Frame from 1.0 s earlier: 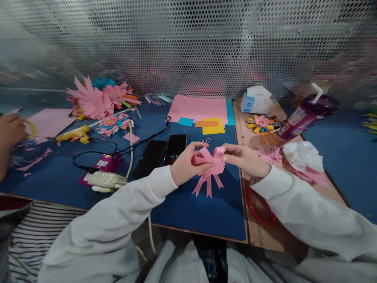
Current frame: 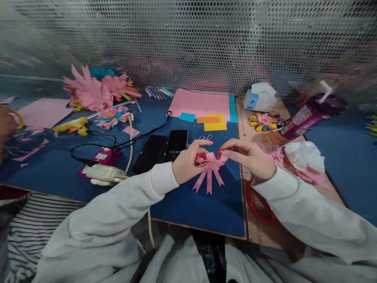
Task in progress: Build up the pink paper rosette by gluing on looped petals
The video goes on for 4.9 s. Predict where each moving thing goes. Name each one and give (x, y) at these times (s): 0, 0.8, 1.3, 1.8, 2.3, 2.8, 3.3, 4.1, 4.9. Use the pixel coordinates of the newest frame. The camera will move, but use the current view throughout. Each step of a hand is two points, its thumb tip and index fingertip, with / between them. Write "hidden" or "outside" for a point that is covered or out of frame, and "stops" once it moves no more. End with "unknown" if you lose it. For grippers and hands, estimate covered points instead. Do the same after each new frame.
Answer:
pink paper rosette: (212, 160) (211, 159) (212, 159) (213, 159) (218, 145) (213, 154) (211, 152) (212, 152) (218, 148)
left hand: (212, 162)/(211, 145) (211, 162)/(210, 142) (212, 162)/(210, 140) (211, 164)/(209, 156) (205, 150)/(209, 138) (209, 149)/(210, 148) (206, 147)/(207, 142) (201, 140)/(203, 134) (210, 152)/(205, 149)
right hand: (223, 153)/(220, 151) (220, 161)/(218, 153) (222, 160)/(221, 150) (219, 166)/(217, 153) (230, 156)/(227, 155) (216, 171)/(210, 165) (221, 149)/(222, 134) (218, 156)/(220, 142) (222, 151)/(224, 147)

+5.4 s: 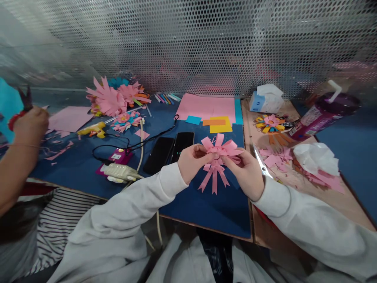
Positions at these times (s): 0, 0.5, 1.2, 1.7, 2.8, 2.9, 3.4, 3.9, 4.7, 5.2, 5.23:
pink paper rosette: (218, 151) (218, 152) (225, 141) (214, 154) (216, 155) (216, 155) stops
left hand: (218, 154)/(208, 155) (218, 156)/(208, 156) (210, 148)/(207, 143) (203, 161)/(198, 159) (208, 165)/(205, 151) (208, 163)/(206, 151) (206, 160)/(205, 148) (205, 160)/(203, 147) (205, 161)/(205, 149) (206, 159)/(202, 149) (206, 158)/(202, 149)
right hand: (222, 157)/(226, 156) (222, 158)/(226, 156) (228, 146)/(232, 134) (217, 152)/(219, 141) (226, 165)/(227, 162) (227, 163)/(227, 161) (231, 161)/(228, 162) (231, 161)/(228, 159) (230, 161)/(227, 158) (240, 152)/(235, 147) (240, 152)/(235, 146)

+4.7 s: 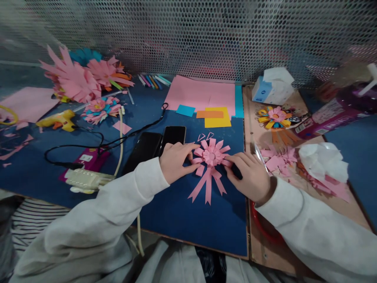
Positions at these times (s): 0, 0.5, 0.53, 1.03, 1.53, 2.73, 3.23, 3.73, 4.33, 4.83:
yellow hot glue gun: (58, 120) (58, 120) (58, 120) (58, 120) (58, 120) hidden hidden (11, 49) (250, 90) (263, 126)
right hand: (228, 165)/(225, 161) (240, 155)/(234, 148) (240, 155)/(234, 147) (241, 156)/(235, 147) (239, 156)/(233, 149) (238, 155)/(231, 154) (237, 155)/(229, 154) (239, 155)/(231, 154) (295, 168)/(241, 138) (271, 157)/(256, 150)

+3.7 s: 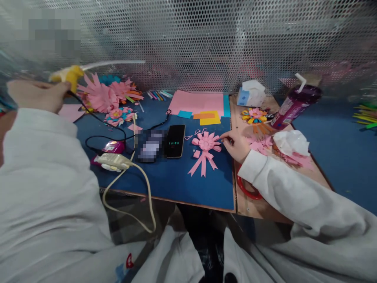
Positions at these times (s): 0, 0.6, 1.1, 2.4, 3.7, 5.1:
yellow hot glue gun: (68, 76) (226, 94) (239, 118) (230, 132) (227, 136) (226, 137)
small pink looped paper petal: (195, 141) hidden hidden (192, 128) (190, 130) (188, 129)
left hand: (69, 76)/(60, 79) (222, 122)/(210, 125) (221, 143)/(222, 142) (187, 124)/(183, 123) (186, 128)/(179, 127) (183, 128)/(177, 126)
right hand: (224, 140)/(218, 140) (242, 125)/(218, 119) (233, 125)/(226, 124) (221, 136)/(227, 150) (219, 142)/(223, 155) (217, 141)/(219, 152)

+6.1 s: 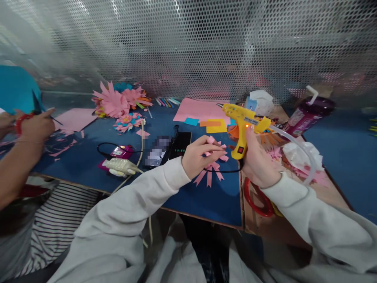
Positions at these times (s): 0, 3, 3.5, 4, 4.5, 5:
yellow hot glue gun: (243, 122) (106, 128) stops
small pink looped paper petal: (211, 141) hidden (169, 128) (175, 140) (182, 143) (186, 147)
white wireless earbud: hidden hidden (172, 188) (182, 180) stops
left hand: (223, 153)/(225, 152) (159, 120)/(160, 129) (173, 128)/(171, 126) (173, 141)/(170, 136) (178, 147)/(178, 147) (181, 152)/(182, 153)

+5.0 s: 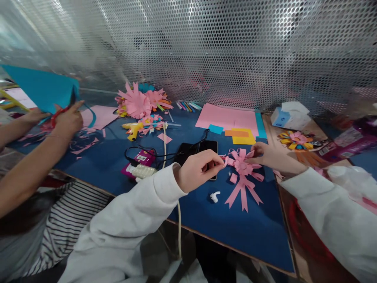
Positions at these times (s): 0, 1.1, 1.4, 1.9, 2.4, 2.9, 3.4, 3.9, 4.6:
pink paper rosette: (244, 164) (247, 149) (248, 149) (249, 146) (249, 147) (249, 146) (242, 150) (238, 152) (238, 152)
small pink looped paper petal: (229, 161) (219, 158) (221, 157) (222, 156) (222, 156) (220, 152) (224, 156) stops
left hand: (223, 166)/(223, 168) (220, 164)/(222, 164) (220, 163)/(219, 162) (219, 161)/(220, 161) (219, 161)/(218, 156) (219, 157)/(213, 156) (221, 158)/(215, 156) stops
right hand: (245, 160)/(252, 152) (252, 147)/(253, 147) (252, 147)/(253, 145) (254, 145)/(254, 142) (254, 145)/(256, 144) (255, 146)/(261, 144) (249, 151)/(250, 148) (246, 152)/(247, 151) (246, 153)/(247, 152)

